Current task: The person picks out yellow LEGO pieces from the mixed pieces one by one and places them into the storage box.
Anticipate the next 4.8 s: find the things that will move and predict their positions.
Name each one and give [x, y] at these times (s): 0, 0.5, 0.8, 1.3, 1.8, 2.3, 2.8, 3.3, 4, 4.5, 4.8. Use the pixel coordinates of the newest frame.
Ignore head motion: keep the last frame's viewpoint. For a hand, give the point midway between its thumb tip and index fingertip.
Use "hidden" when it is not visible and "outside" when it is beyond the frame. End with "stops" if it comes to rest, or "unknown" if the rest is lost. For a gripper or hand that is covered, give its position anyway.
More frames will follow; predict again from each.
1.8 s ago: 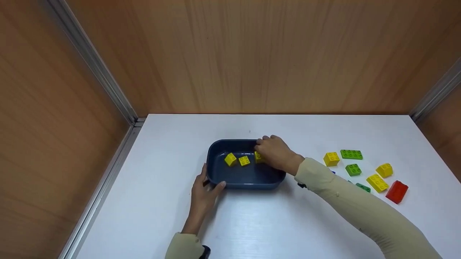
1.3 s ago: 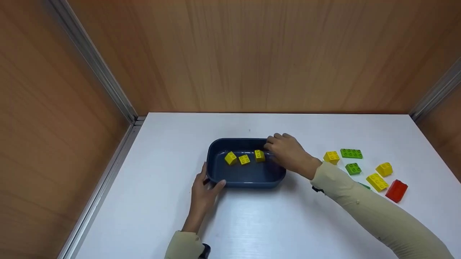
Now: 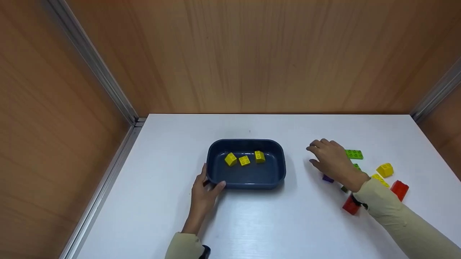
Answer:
yellow square LEGO brick: hidden [328, 158] [329, 159] [330, 159] [330, 159] [328, 157] [318, 153] [305, 150] [287, 149] [266, 152] [257, 154]
right hand: [306, 156] [320, 157] [324, 158] [326, 160] [327, 160] [325, 158] [315, 154] [302, 151] [284, 148] [264, 151] [254, 153]

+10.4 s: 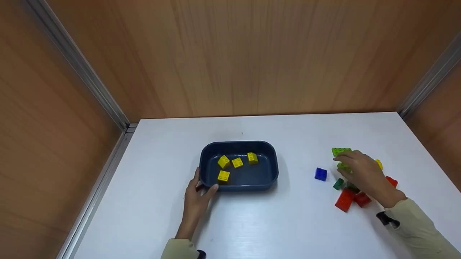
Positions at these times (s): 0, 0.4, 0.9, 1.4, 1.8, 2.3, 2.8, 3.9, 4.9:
yellow curved LEGO brick: [379, 164] [379, 164] [379, 164] [376, 166] [375, 167] [377, 166] [372, 159] [328, 150] [299, 150]
right hand: [333, 166] [351, 164] [366, 164] [370, 167] [370, 168] [371, 167] [367, 161] [322, 151] [293, 150]

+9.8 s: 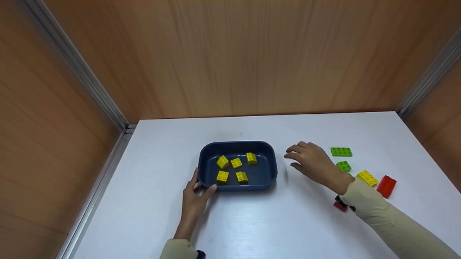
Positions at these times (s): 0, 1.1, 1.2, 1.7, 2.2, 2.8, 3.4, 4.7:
long yellow LEGO brick: [367, 178] [367, 178] [367, 178] [367, 178] [366, 178] [366, 177] [357, 167] [298, 154]
right hand: [285, 162] [336, 169] [340, 171] [356, 177] [361, 179] [361, 178] [351, 167] [292, 154]

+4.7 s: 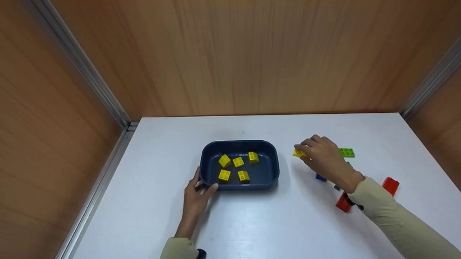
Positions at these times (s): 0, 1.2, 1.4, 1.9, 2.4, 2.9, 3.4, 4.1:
long yellow LEGO brick: [301, 154] [268, 159] [263, 161] [255, 165] [253, 169] stops
right hand: [295, 154] [261, 158] [258, 159] [248, 163] [247, 166] stops

